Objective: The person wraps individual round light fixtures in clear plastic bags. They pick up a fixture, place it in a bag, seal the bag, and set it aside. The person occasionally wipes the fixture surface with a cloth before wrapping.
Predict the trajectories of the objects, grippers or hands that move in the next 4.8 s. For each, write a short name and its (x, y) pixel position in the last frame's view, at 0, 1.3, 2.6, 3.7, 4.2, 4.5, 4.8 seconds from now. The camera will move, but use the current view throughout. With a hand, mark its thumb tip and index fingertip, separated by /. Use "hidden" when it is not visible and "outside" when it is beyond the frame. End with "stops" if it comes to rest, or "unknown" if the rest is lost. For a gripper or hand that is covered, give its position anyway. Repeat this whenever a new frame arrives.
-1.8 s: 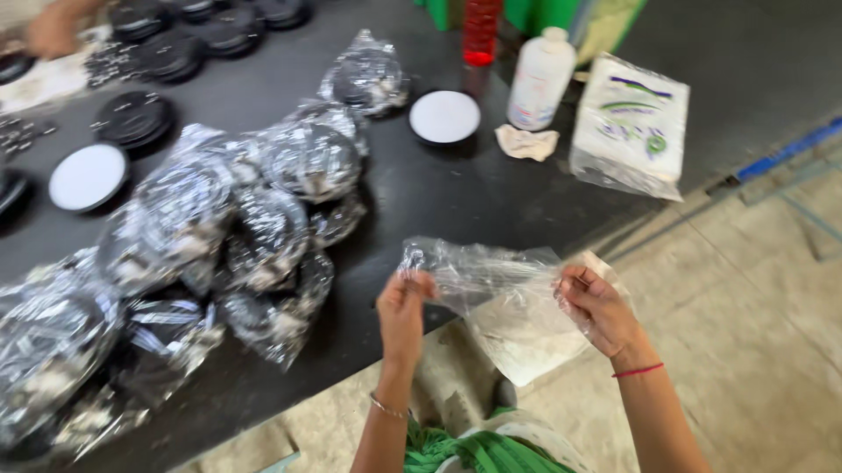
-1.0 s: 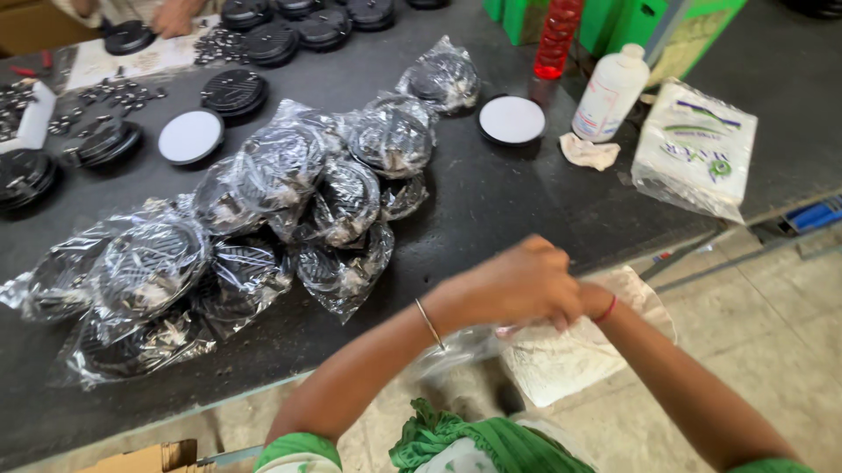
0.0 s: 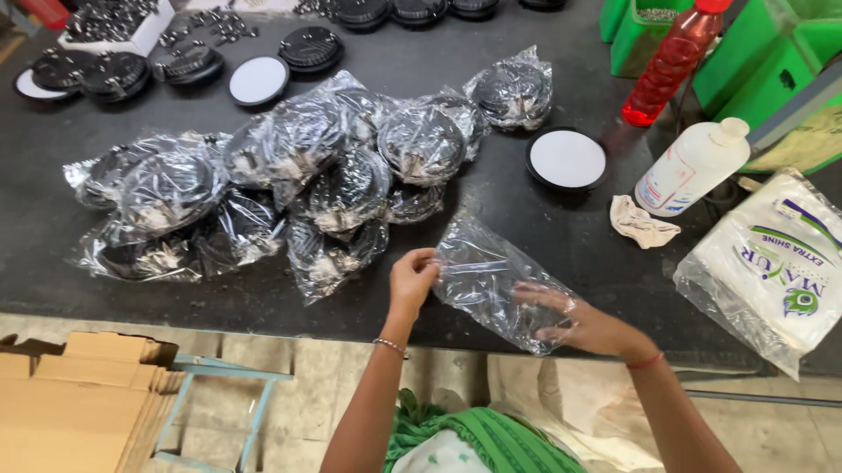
clear plastic bag: (500, 282) (460, 259) (495, 275) (509, 276) (494, 243) (483, 282) (485, 289)
round black and white light fixture: (567, 160) (569, 157) (544, 292) (493, 265) (496, 256) (485, 306) (485, 300)
left hand: (435, 265)/(434, 250) (546, 288)/(514, 236) (579, 293)/(572, 276) (517, 337)/(521, 272) (460, 246)/(470, 255) (447, 239)/(462, 248) (455, 235)/(472, 238)
right hand: (540, 338)/(519, 301) (558, 200)/(558, 167) (587, 305)/(573, 297) (573, 316)/(580, 295) (574, 273)/(567, 263) (507, 254)/(486, 263) (501, 260)/(485, 260)

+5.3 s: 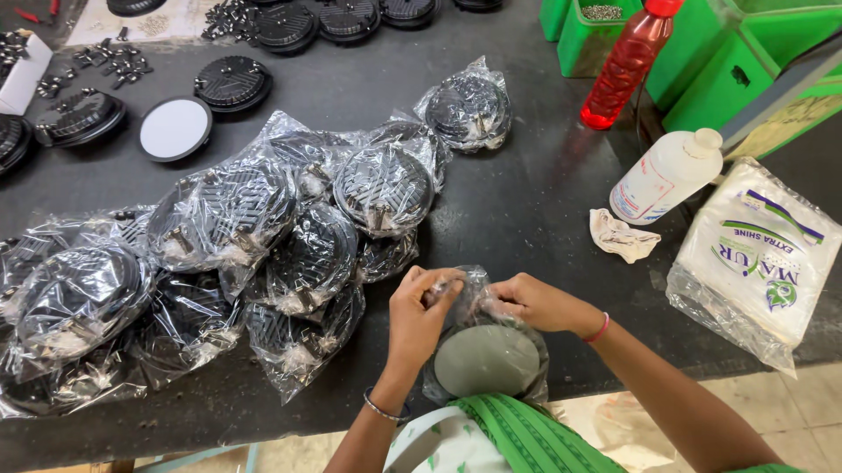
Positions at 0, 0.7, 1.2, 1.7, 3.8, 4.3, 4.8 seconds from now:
clear plastic bag: (485, 342) (492, 348) (490, 351) (498, 353) (482, 186) stops
round black and white light fixture: (487, 361) (492, 361) (490, 362) (498, 359) (482, 186) stops
round black and white light fixture: (175, 129) (175, 129) (175, 129) (175, 129) hidden (456, 294) (488, 296)
small white wiping cloth: (621, 236) (621, 236) (621, 236) (621, 236) (621, 236) (608, 227) (513, 279)
left hand: (457, 286)/(456, 277) (483, 313)/(470, 293) (460, 320)/(481, 312) (475, 325)/(476, 289) (228, 140)/(213, 141) (395, 295)/(393, 292) (452, 311)/(444, 280)
right hand: (487, 306)/(482, 313) (493, 308)/(479, 306) (489, 305)/(488, 315) (500, 331)/(490, 310) (612, 286)/(608, 280) (621, 233)/(609, 218) (517, 295)/(511, 269)

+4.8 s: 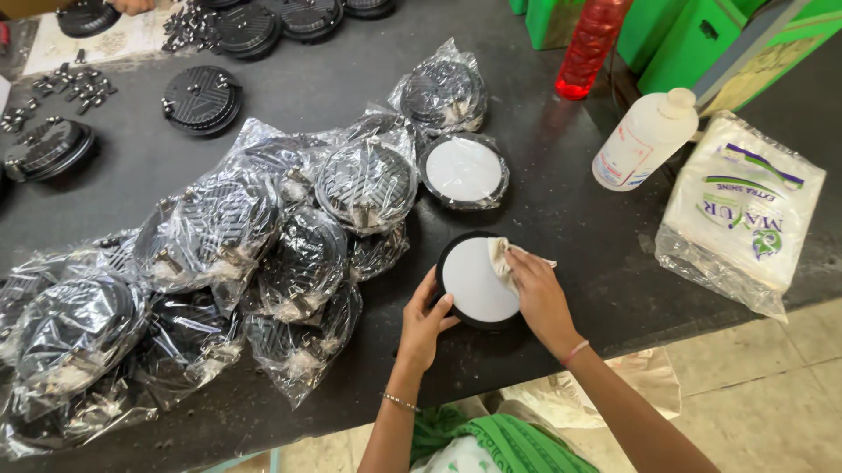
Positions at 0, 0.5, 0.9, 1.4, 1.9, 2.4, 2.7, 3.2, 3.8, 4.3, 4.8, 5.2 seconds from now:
small white wiping cloth: (505, 259) (520, 332) (506, 247) (484, 234) (514, 248) (447, 358) (439, 260) (566, 267) (584, 242) stops
left hand: (449, 298)/(438, 268) (443, 288)/(438, 264) (443, 290)/(440, 265) (440, 289)/(441, 264) (442, 287)/(441, 264) (426, 277)/(441, 262) (405, 272)/(439, 262) (432, 295)/(428, 268) (403, 326)/(396, 308) (503, 350)/(504, 339) (461, 392)/(465, 388) (502, 371)/(506, 366)
right hand: (511, 275)/(503, 249) (529, 344)/(504, 330) (526, 276)/(507, 255) (498, 256)/(482, 236) (522, 272)/(500, 255) (491, 354)/(465, 333) (468, 292)/(446, 272) (597, 298)/(574, 280) (692, 290)/(703, 255) (604, 414)/(598, 414) (566, 363)/(563, 358) (624, 387)/(627, 383)

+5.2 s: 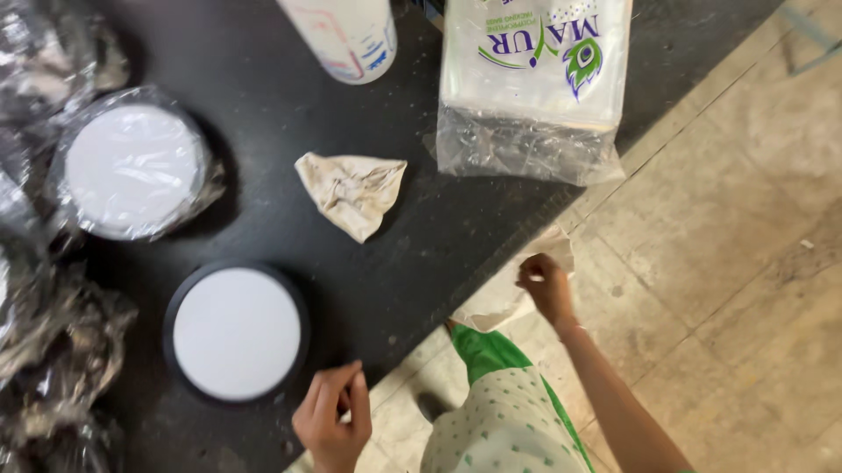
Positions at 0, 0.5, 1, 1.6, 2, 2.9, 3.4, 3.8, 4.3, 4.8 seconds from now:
round black and white light fixture: (236, 332) (236, 332) (236, 332) (236, 332) (236, 332) (237, 329) (331, 302) (371, 364) (345, 355) (354, 381)
clear plastic bag: hidden (562, 424) (397, 445) outside outside outside outside outside outside outside
left hand: (354, 373)/(354, 367) (502, 462)/(433, 374) outside outside outside outside (235, 452)/(203, 415) (331, 390)/(300, 353) (328, 412)/(273, 377) (316, 392)/(266, 360)
right hand: (519, 269)/(521, 262) (572, 346)/(572, 340) (457, 378)/(453, 371) (324, 469)/(320, 464) outside (263, 344)/(232, 321) (362, 216)/(350, 220) (395, 292)/(377, 299) (398, 301)/(379, 302) (396, 320)/(374, 316)

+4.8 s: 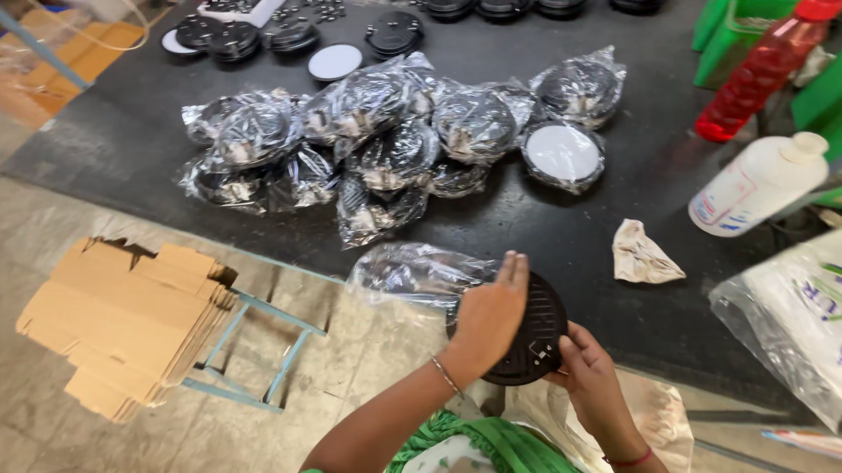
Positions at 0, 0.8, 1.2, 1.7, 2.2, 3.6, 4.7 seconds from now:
round black and white light fixture: (513, 328) (528, 283) (529, 274) (498, 239) (479, 264) (470, 272) (554, 195)
clear plastic bag: (421, 280) (540, 280) (543, 277) (517, 255) (485, 250) (476, 267) (555, 193)
left hand: (514, 301)/(522, 261) (584, 363)/(620, 333) (523, 332)/(512, 270) (521, 274)/(534, 268) (474, 203)/(478, 209) (490, 247)/(491, 224) (432, 200)/(428, 168)
right hand: (564, 337)/(549, 323) (571, 313)/(570, 298) (574, 278)/(570, 269) (605, 286)/(597, 281) (531, 242)/(516, 239) (500, 243)/(495, 239) (576, 215)/(583, 182)

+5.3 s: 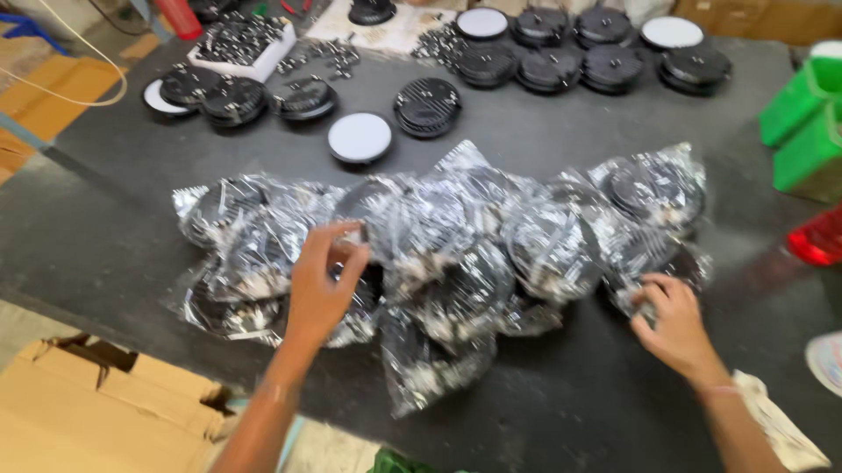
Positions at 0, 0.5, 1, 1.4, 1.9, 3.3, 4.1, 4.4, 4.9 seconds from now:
small white wiping cloth: (779, 427) (779, 427) (779, 427) (779, 427) (779, 427) (779, 427) (779, 427) (779, 427) (753, 372)
round black and white light fixture: (360, 138) (360, 138) (363, 140) (357, 138) (386, 170) (502, 356) stops
round black and white light fixture: (426, 105) (426, 105) (426, 129) (501, 158) (666, 221) outside outside (762, 454) (749, 447)
round black and white light fixture: hidden hidden hidden hidden (624, 251) (705, 449) (671, 368) (634, 369) (619, 365)
left hand: (362, 254)/(353, 230) (344, 150)/(316, 133) (356, 145)/(353, 158) (343, 133)/(347, 140) (343, 171)/(344, 171) (671, 433)/(673, 396) (636, 388)/(625, 395) (601, 393)/(594, 403) (589, 395)/(582, 398)
right hand: (637, 316)/(638, 298) (465, 108)/(471, 123) (443, 79)/(456, 99) (482, 54)/(482, 69) (715, 262)/(703, 255) outside outside outside (731, 370)/(738, 357)

